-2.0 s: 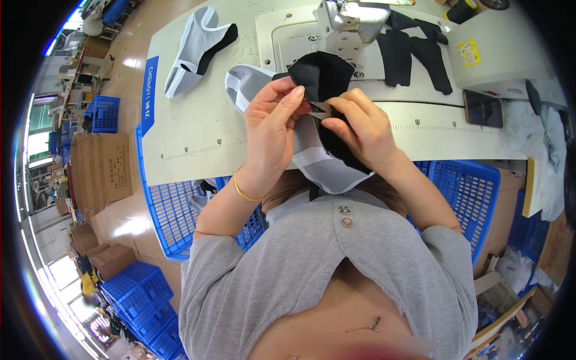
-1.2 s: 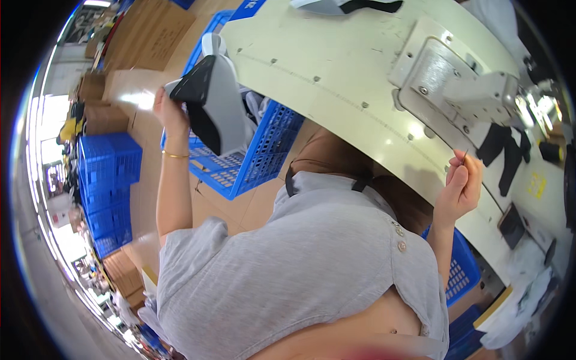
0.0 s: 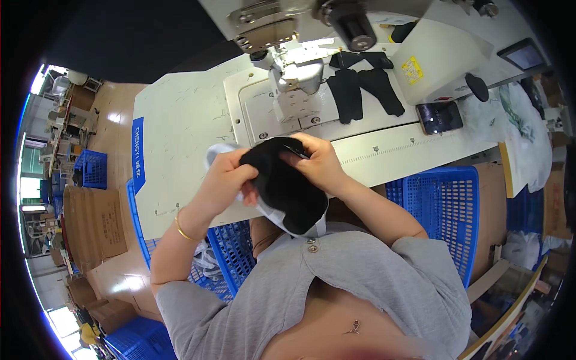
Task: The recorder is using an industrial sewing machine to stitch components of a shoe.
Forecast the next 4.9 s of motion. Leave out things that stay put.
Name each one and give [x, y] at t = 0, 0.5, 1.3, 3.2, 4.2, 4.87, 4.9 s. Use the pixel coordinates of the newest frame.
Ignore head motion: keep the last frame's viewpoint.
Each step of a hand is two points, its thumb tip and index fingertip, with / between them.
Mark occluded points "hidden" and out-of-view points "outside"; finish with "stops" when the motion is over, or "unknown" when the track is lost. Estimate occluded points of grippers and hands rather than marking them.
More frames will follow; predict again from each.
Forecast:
gray and black shoe upper: [275, 184] [289, 191] [289, 193] [293, 204] [284, 191] [273, 153] [272, 153]
metal thread snips: [297, 152] [327, 149] [368, 145] [302, 158] [310, 145] [319, 93] [319, 92]
small black fabric piece: [378, 59] [378, 59] [354, 139] [281, 181] [272, 161] [271, 100] [271, 99]
left hand: [251, 163]/[260, 161] [258, 163]/[261, 160] [264, 149]/[266, 155] [267, 163]/[270, 157] [259, 146]/[261, 138] [271, 74]/[269, 66] [272, 73]/[270, 65]
right hand: [284, 154]/[284, 140] [316, 140]/[314, 130] [363, 150]/[366, 142] [290, 166]/[295, 167] [288, 162]/[288, 150] [298, 101]/[295, 108] [298, 100]/[296, 107]

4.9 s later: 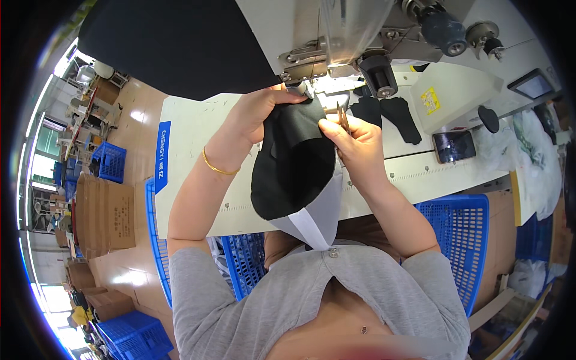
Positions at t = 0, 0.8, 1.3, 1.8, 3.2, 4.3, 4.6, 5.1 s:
gray and black shoe upper: [296, 171] [305, 180] [300, 177] [302, 172] [291, 148] [294, 203] [298, 192] [293, 189]
metal thread snips: [344, 120] [340, 121] [344, 146] [342, 134] [336, 120] [320, 178] [330, 166] [372, 104]
small black fabric piece: [301, 122] [305, 107] [301, 110] [303, 103] hidden hidden hidden hidden
left hand: [303, 98]/[302, 90] [299, 146]/[312, 129] [295, 151]/[307, 137] [291, 138]/[305, 127] [284, 119]/[275, 100] [280, 194]/[299, 179] [284, 183]/[286, 181] [290, 168]/[289, 169]
right hand: [325, 125]/[322, 132] [320, 128]/[315, 130] [322, 158]/[316, 144] [323, 144]/[313, 132] [321, 122]/[323, 123] [312, 182]/[310, 168] [316, 172]/[314, 180] [369, 110]/[372, 102]

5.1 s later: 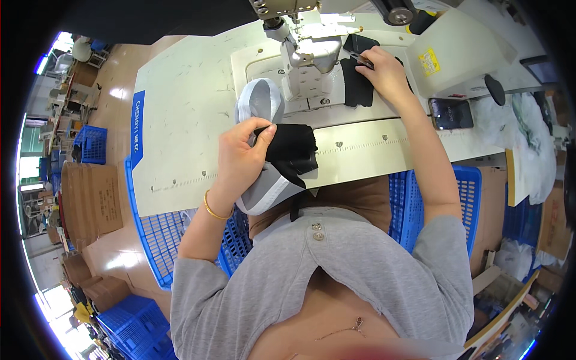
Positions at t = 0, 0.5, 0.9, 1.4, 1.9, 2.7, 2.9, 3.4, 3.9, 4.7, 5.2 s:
gray and black shoe upper: [275, 151] [274, 154] [274, 171] [275, 173] [277, 175] [277, 166] [277, 168] [264, 171] [254, 152] [251, 85] [249, 82]
metal thread snips: [364, 61] [386, 67] [311, 125] [313, 127] [315, 125] [330, 115] [333, 118] [327, 116] [329, 121] [336, 86] [337, 86]
long black fabric piece: hidden [360, 76] [296, 160] [293, 161] [296, 163] [294, 151] [298, 155] [287, 157] [283, 143] [288, 75] [288, 77]
left hand: [271, 128]/[269, 129] [265, 128]/[265, 130] [263, 130]/[272, 134] [261, 122]/[275, 132] [271, 131]/[277, 135] [271, 134]/[273, 131] [273, 137]/[275, 133] [260, 134]/[262, 130] [257, 113]/[259, 108] [248, 44]/[275, 38] [230, 25]/[245, 10]
right hand: [360, 67]/[363, 59] [358, 77]/[357, 67] [293, 141]/[300, 137] [293, 138]/[299, 131] [294, 134]/[301, 131] [308, 128]/[315, 131] [307, 129]/[314, 132] [302, 129]/[302, 126] [305, 124]/[309, 126] [308, 84]/[298, 80] [307, 84]/[300, 82]

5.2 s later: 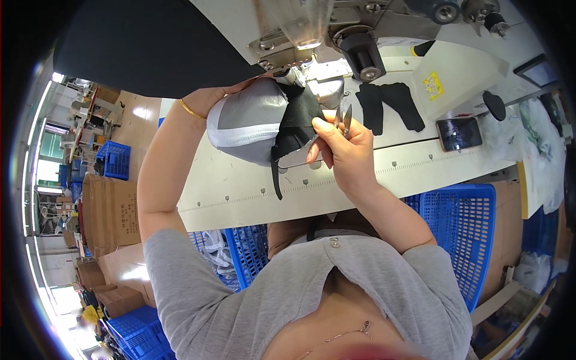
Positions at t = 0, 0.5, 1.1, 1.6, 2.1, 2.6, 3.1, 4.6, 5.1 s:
gray and black shoe upper: [265, 120] [263, 120] [255, 102] [249, 105] [245, 110] [244, 107] [243, 107] [236, 89] [234, 88]
metal thread snips: [343, 121] [343, 120] [337, 125] [333, 132] [338, 133] [339, 132] [338, 132] [327, 121] [329, 122]
long black fabric piece: [300, 115] [298, 116] [294, 104] [287, 93] [296, 93] [293, 94] [290, 95] hidden hidden
left hand: [246, 67]/[259, 51] [225, 49]/[227, 32] [275, 142]/[279, 133] [303, 135]/[310, 106] [299, 132]/[311, 108] [299, 135]/[307, 116] [304, 136]/[310, 120] [288, 105]/[293, 86] [285, 98]/[293, 86]
right hand: [316, 121]/[311, 119] [318, 123]/[311, 118] [314, 121]/[309, 127] [312, 129]/[306, 126] [316, 130]/[310, 131] [315, 129]/[307, 127] [316, 130]/[307, 127] [306, 121]/[295, 99] [308, 125]/[296, 101]

